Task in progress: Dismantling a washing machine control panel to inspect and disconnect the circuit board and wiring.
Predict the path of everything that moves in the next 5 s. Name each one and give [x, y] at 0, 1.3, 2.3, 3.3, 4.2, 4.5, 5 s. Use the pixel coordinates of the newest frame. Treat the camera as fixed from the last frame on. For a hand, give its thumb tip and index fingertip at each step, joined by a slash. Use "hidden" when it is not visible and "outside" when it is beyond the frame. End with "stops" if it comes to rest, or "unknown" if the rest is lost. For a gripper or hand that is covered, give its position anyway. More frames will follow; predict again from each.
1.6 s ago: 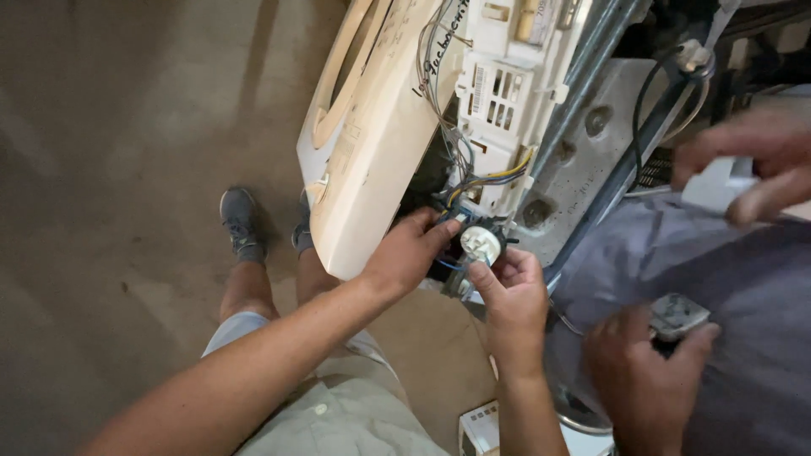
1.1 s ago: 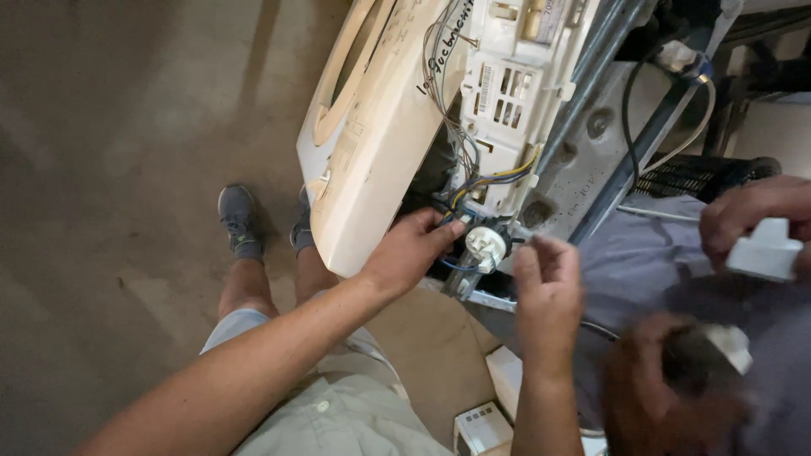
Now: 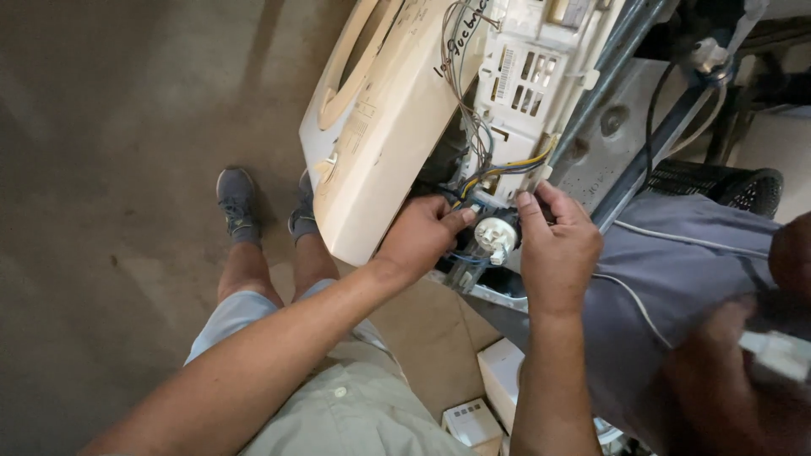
white circuit board housing with round pressure switch: [530, 79] [528, 87] [525, 93] [527, 95] [524, 104] stops
left hand: [470, 215]/[456, 236] [458, 219]/[441, 218] [466, 213]/[455, 215] [455, 257]/[458, 239] [434, 257]/[439, 236] [454, 266]/[448, 257] [468, 258]/[463, 248]
right hand: [527, 192]/[540, 179] [516, 193]/[525, 186] [518, 190]/[523, 183] [520, 187]/[518, 178] stops

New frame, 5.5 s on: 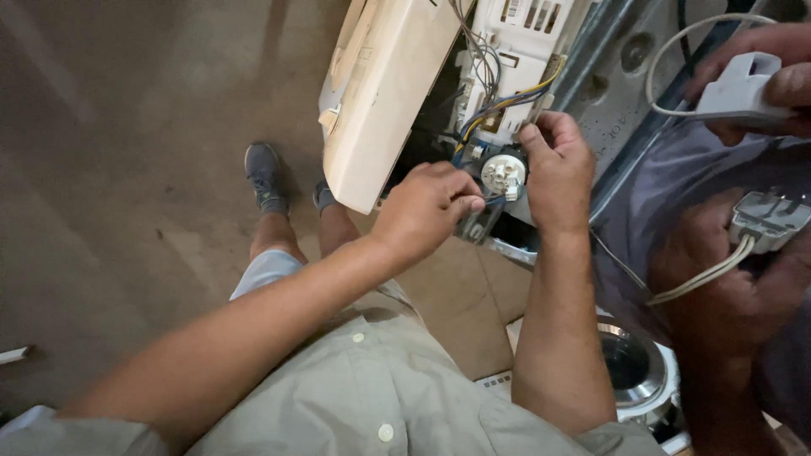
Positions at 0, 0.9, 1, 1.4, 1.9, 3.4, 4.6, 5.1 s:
white circuit board housing with round pressure switch: [523, 41] [520, 40] [524, 40] [522, 38] [529, 35] [522, 38] [521, 38] [546, 2]
left hand: [479, 197]/[478, 196] [455, 201]/[458, 181] [455, 200]/[463, 190] [482, 205]/[485, 197] [472, 164]/[466, 154] [473, 153]/[466, 150] [459, 147]/[457, 145] [499, 99]/[573, 127]
right hand: [525, 125]/[525, 116] [526, 125]/[525, 117] [526, 125]/[525, 118] [527, 126]/[525, 117] [526, 126]/[526, 119] [523, 130]/[523, 125] [522, 128]/[522, 124] [550, 127]/[537, 129]

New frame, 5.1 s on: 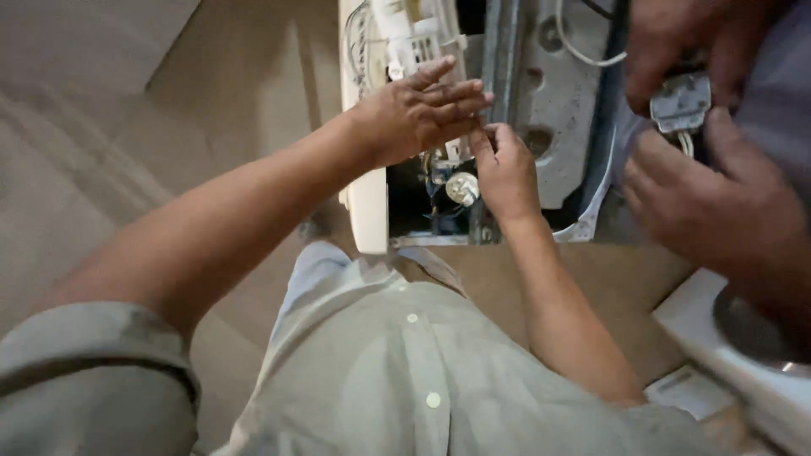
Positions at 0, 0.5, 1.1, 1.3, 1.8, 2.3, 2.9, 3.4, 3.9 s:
white circuit board housing with round pressure switch: [424, 57] [411, 34] [411, 46] [403, 49] [406, 46] [410, 43] [410, 39] [416, 37] [416, 35]
left hand: [431, 132]/[491, 125] [438, 126]/[485, 128] [435, 155]/[474, 154] [439, 154]/[474, 157] [432, 160]/[471, 157] [438, 157]/[466, 158] [436, 153]/[465, 157] [433, 148]/[468, 155] [411, 151]/[469, 154]
right hand: [479, 132]/[480, 135] [410, 204]/[432, 197] [423, 173]/[424, 179] [427, 169]/[420, 182] [424, 174]/[416, 190] [428, 170]/[410, 184] [401, 187]/[413, 184] [394, 182]/[420, 188] [412, 212]/[431, 219]

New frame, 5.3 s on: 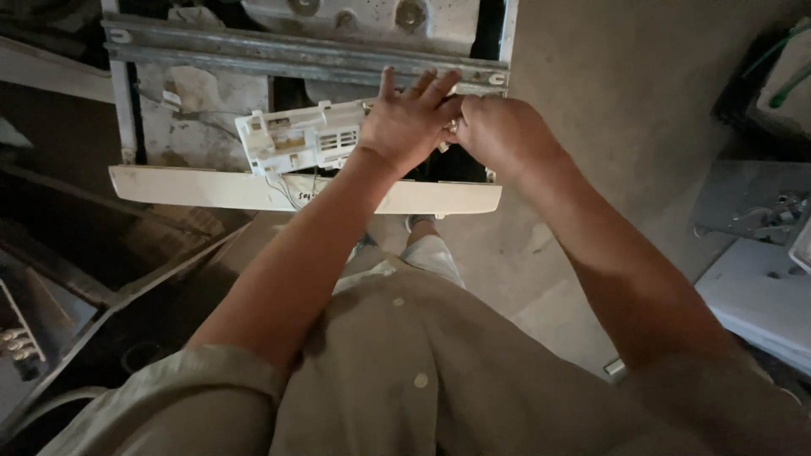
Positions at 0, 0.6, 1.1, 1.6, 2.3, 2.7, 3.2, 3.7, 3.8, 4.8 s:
white circuit board housing with round pressure switch: [324, 134] [316, 133] [314, 132] [316, 130] [316, 128] [326, 136] [319, 135] [332, 155] [330, 154] [316, 143]
white connector with blue wires: [454, 125] [452, 130] [444, 133] [444, 133] [469, 122] [475, 128] [474, 126] [462, 146] [463, 145] [468, 143]
white connector with dark wires: [442, 146] [442, 146] [450, 165] [536, 170] stops
left hand: [456, 133]/[466, 94] [433, 121]/[457, 68] [433, 117]/[450, 64] [433, 116]/[451, 66] [432, 115]/[449, 67] [440, 128]/[463, 86] [436, 123]/[466, 78] [433, 123]/[469, 111] [428, 127]/[466, 113] [426, 123]/[458, 82]
right hand: [458, 135]/[478, 132] [474, 147]/[468, 132] [465, 171]/[456, 162] [460, 152]/[465, 137] [465, 131]/[463, 141] [472, 136]/[471, 145] [478, 134]/[468, 136] [463, 154]/[465, 155] [465, 153]/[466, 155] [473, 157]/[472, 149]

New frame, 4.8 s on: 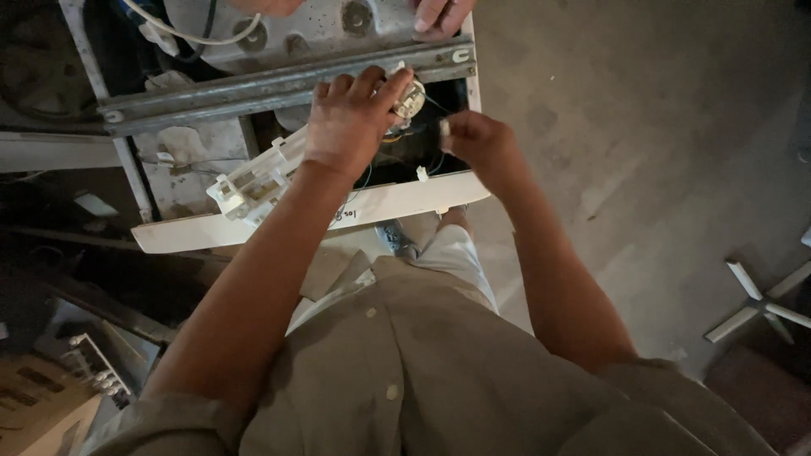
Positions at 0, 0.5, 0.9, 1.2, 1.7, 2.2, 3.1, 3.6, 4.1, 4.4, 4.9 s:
white circuit board housing with round pressure switch: [281, 168] [275, 166] [271, 164] [270, 163] stops
white connector with blue wires: [445, 128] [429, 133] stops
white connector with dark wires: [422, 174] [422, 174] [410, 176] [405, 175] [487, 118] [413, 128] [394, 128] [397, 127] stops
right hand: [447, 143]/[445, 135] [436, 179]/[417, 155] [422, 170]/[409, 161] [431, 163]/[418, 158] [473, 122]/[477, 124] [428, 128]/[424, 124] [414, 127]/[419, 127] [413, 127]/[410, 125] [414, 122]/[419, 131] [413, 124]/[413, 130] [416, 123]/[413, 123]

